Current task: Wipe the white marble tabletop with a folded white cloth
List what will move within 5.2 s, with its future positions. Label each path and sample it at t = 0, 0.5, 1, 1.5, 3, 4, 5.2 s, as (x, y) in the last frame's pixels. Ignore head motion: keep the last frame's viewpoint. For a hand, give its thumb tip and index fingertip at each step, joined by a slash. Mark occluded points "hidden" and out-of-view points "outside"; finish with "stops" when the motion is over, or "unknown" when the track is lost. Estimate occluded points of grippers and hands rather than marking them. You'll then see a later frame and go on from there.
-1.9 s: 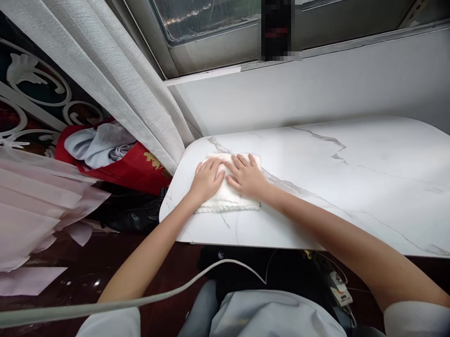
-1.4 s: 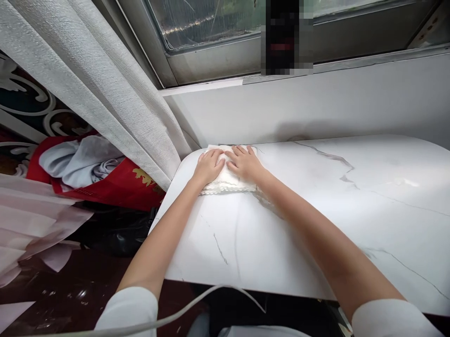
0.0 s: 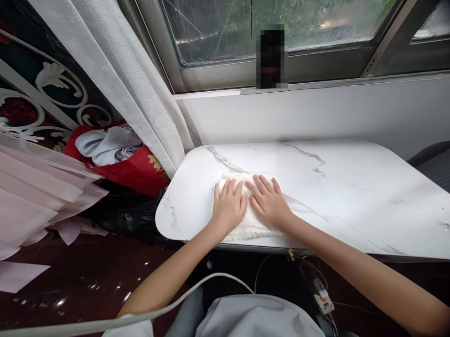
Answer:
folded white cloth: (247, 207) (258, 219) (253, 181) (259, 158) (292, 221) (303, 180) (309, 156)
left hand: (243, 195)/(244, 183) (254, 206)/(254, 192) (249, 172)/(251, 165) (255, 148)/(256, 144) (290, 208)/(283, 191) (303, 169)/(301, 160) (307, 144)/(305, 141)
right hand: (251, 196)/(246, 183) (260, 208)/(254, 191) (255, 173)/(252, 163) (261, 149)/(257, 143) (293, 209)/(285, 192) (308, 169)/(301, 161) (312, 146)/(306, 140)

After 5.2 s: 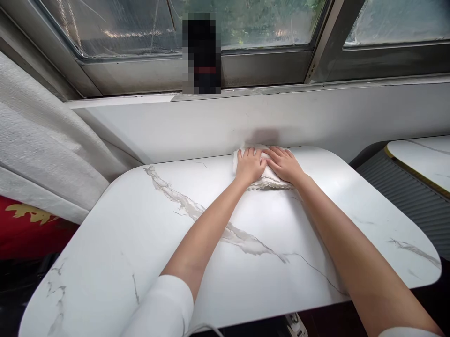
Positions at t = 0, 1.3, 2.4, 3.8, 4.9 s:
folded white cloth: (266, 169) (307, 250) (300, 191) (321, 187) (373, 239)
left hand: (263, 157)/(261, 153) (308, 239)/(295, 212) (298, 178)/(294, 169) (322, 178)/(312, 165) (386, 226)/(364, 201)
right hand: (268, 159)/(262, 152) (311, 240)/(298, 213) (302, 179)/(293, 168) (326, 176)/(311, 164) (380, 217)/(359, 200)

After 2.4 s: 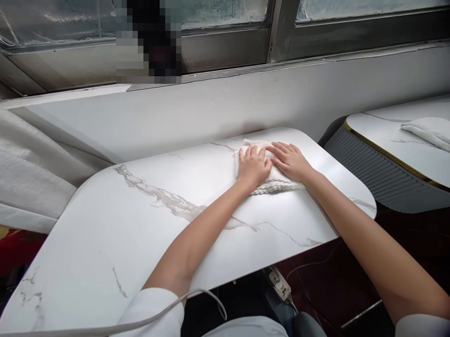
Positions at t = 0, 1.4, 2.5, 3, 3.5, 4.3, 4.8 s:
folded white cloth: (271, 169) (290, 164) (330, 200) (303, 163) (287, 145) (297, 149) (320, 182)
left hand: (267, 158)/(265, 150) (288, 154)/(280, 144) (337, 187)/(322, 169) (304, 152)/(295, 144) (285, 133)/(280, 128) (294, 141)/(288, 134) (321, 171)/(309, 159)
right hand: (271, 157)/(264, 149) (293, 153)/(281, 144) (334, 181)/(320, 170) (304, 149)/(294, 142) (286, 131)/(279, 126) (295, 139)/(290, 131) (320, 170)/(310, 155)

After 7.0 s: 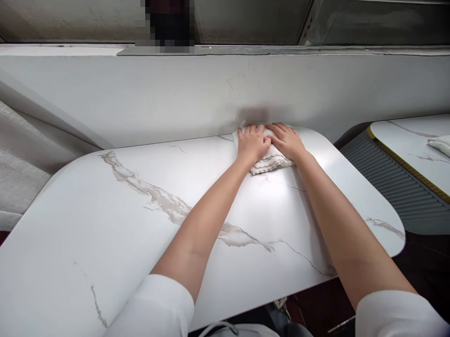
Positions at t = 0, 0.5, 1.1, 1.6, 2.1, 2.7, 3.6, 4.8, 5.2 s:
folded white cloth: (268, 152) (269, 159) (263, 233) (254, 254) (233, 197) (221, 163) (198, 166) (159, 303) (147, 264)
left hand: (265, 136)/(264, 130) (264, 147)/(262, 140) (263, 220)/(258, 200) (251, 243)/(249, 217) (227, 183)/(229, 170) (214, 151)/(216, 145) (190, 154)/(193, 147) (147, 287)/(159, 249) (135, 248)/(145, 220)
right hand: (269, 135)/(264, 127) (268, 146)/(265, 136) (265, 217)/(261, 191) (254, 239)/(252, 206) (233, 182)/(232, 164) (219, 149)/(220, 138) (196, 153)/(197, 140) (154, 286)/(161, 239) (142, 246)/(149, 212)

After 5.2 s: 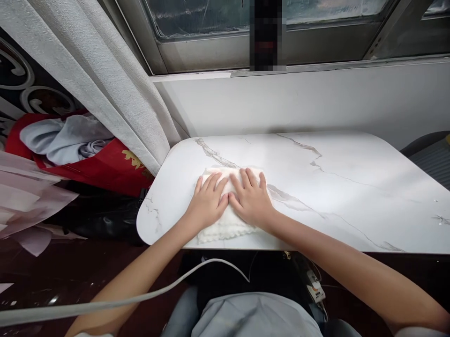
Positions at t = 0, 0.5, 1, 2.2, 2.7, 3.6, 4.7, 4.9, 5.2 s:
folded white cloth: (229, 207) (230, 166) (228, 151) (215, 152) (207, 177) (171, 228) (189, 163) (190, 159) (191, 153)
left hand: (225, 193)/(227, 180) (225, 152)/(230, 148) (223, 140)/(228, 138) (210, 141)/(214, 140) (200, 167)/(205, 162) (161, 215)/(169, 204) (184, 154)/(190, 150) (185, 149)/(190, 146) (186, 144)/(191, 141)
right hand: (231, 192)/(231, 175) (231, 153)/(231, 145) (229, 140)/(229, 135) (216, 142)/(218, 136) (207, 167)/(209, 155) (165, 221)/(169, 198) (187, 156)/(189, 147) (189, 152)/(190, 144) (190, 145)/(191, 139)

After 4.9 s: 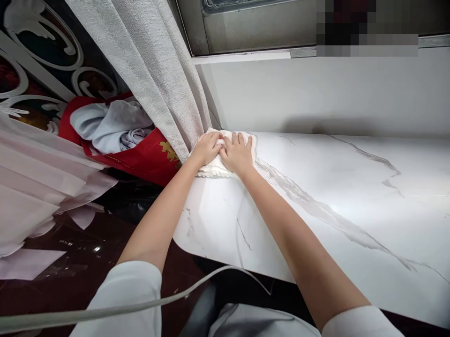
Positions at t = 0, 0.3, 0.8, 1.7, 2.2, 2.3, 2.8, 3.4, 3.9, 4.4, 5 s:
folded white cloth: (223, 155) (224, 149) (225, 146) (217, 167) (213, 194) (212, 201) (212, 233) (231, 196) (246, 156) (252, 150) (257, 165)
left hand: (218, 145)/(224, 141) (219, 138)/(225, 135) (221, 135)/(225, 131) (214, 158)/(217, 152) (207, 182)/(212, 174) (205, 189)/(210, 180) (204, 219)/(212, 205) (224, 183)/(228, 176) (242, 144)/(245, 141) (247, 139)/(250, 135) (254, 153)/(259, 149)
right hand: (223, 148)/(224, 139) (225, 141)/(225, 133) (226, 137)/(226, 130) (219, 161)/(220, 150) (213, 186)/(214, 171) (210, 194)/(213, 176) (210, 227)/(212, 200) (231, 186)/(225, 171) (249, 148)/(246, 139) (255, 141)/(251, 133) (261, 158)/(260, 147)

